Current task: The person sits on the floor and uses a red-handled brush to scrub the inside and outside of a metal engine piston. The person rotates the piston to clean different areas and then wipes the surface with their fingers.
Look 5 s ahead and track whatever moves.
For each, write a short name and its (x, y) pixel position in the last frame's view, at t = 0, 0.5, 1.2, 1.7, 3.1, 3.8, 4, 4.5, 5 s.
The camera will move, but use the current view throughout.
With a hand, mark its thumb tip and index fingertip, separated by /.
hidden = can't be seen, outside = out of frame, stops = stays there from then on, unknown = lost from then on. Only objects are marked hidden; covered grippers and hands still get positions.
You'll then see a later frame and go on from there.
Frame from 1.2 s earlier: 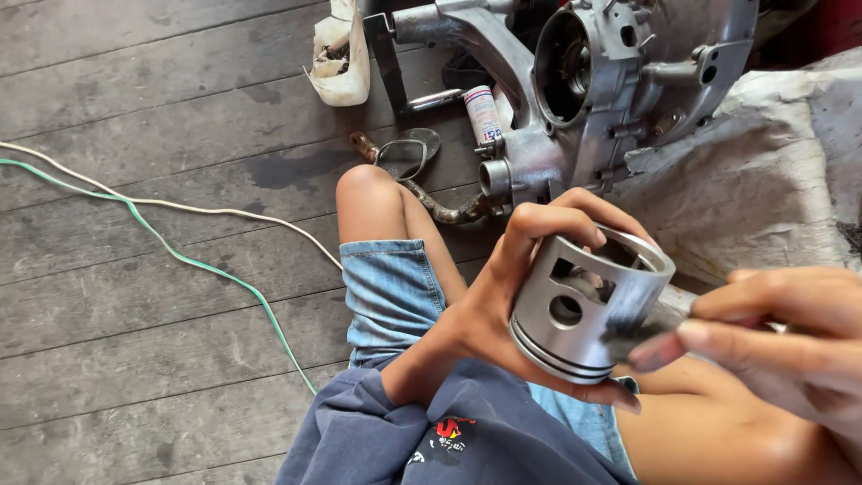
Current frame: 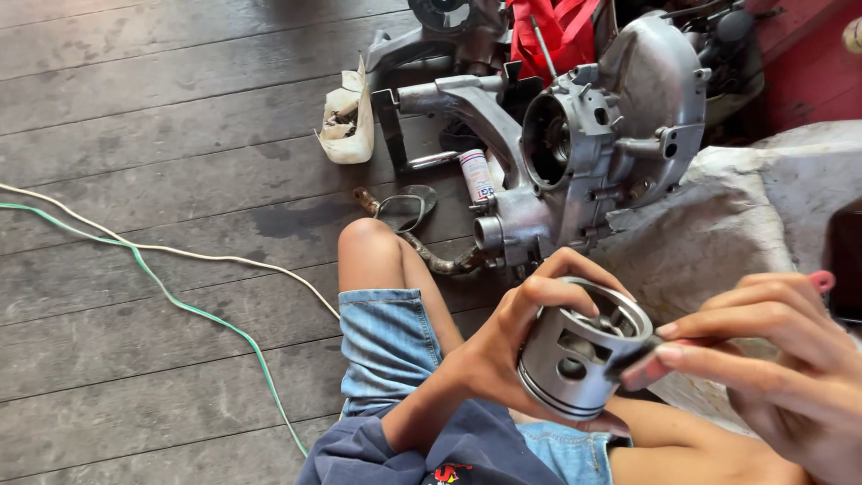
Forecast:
silver metal engine piston: (583, 349) (581, 330) (584, 345) (579, 344) (570, 351) (555, 350) (552, 349) (551, 342) (544, 335)
red-handled brush: (700, 345) (681, 366) (692, 375) (714, 330) (713, 320) (694, 328) (666, 352) (693, 314) (651, 347)
left hand: (603, 435)/(592, 311) (594, 407)/(586, 298) (595, 421)/(589, 306) (598, 417)/(589, 302) (598, 429)/(580, 302) (585, 435)/(565, 306) (566, 433)/(559, 303) (578, 426)/(559, 298) (547, 418)/(555, 291)
right hand: (717, 364)/(667, 352) (694, 410)/(632, 381) (710, 411)/(652, 391) (737, 346)/(692, 337) (724, 351)/(688, 339) (709, 362)/(666, 334) (683, 376)/(630, 366) (702, 341)/(665, 326) (668, 373)/(614, 361)

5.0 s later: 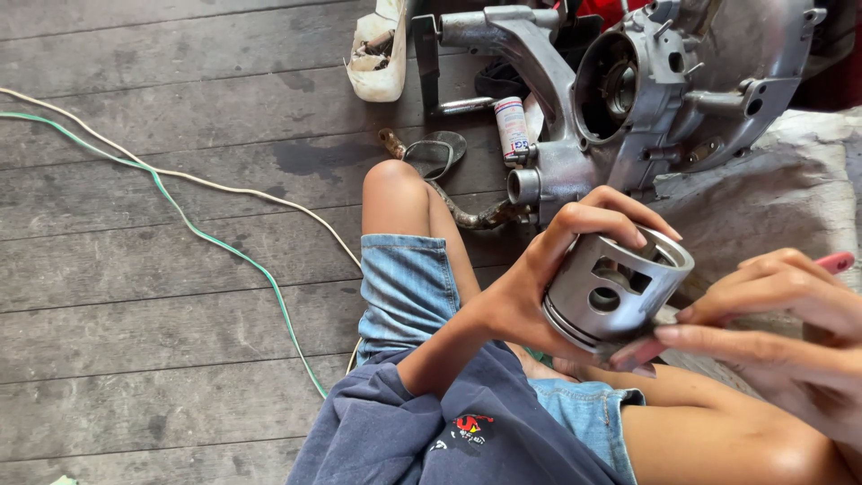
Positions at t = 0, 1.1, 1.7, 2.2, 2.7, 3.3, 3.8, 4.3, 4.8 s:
silver metal engine piston: (616, 290) (622, 285) (648, 294) (696, 302) (671, 312) (653, 297) (637, 301) (640, 313) (634, 227)
red-handled brush: (721, 315) (755, 313) hidden hidden (776, 300) (740, 313) (705, 325) (692, 278) (678, 227)
left hand: (609, 375)/(635, 244) (601, 365)/(656, 234) (640, 382)/(686, 239) (693, 391)/(739, 242) (680, 407)/(709, 249) (642, 381)/(683, 250) (643, 406)/(663, 245) (651, 416)/(660, 254) (667, 296)/(624, 174)
right hand: (736, 343)/(675, 326) (710, 329)/(723, 317) unknown

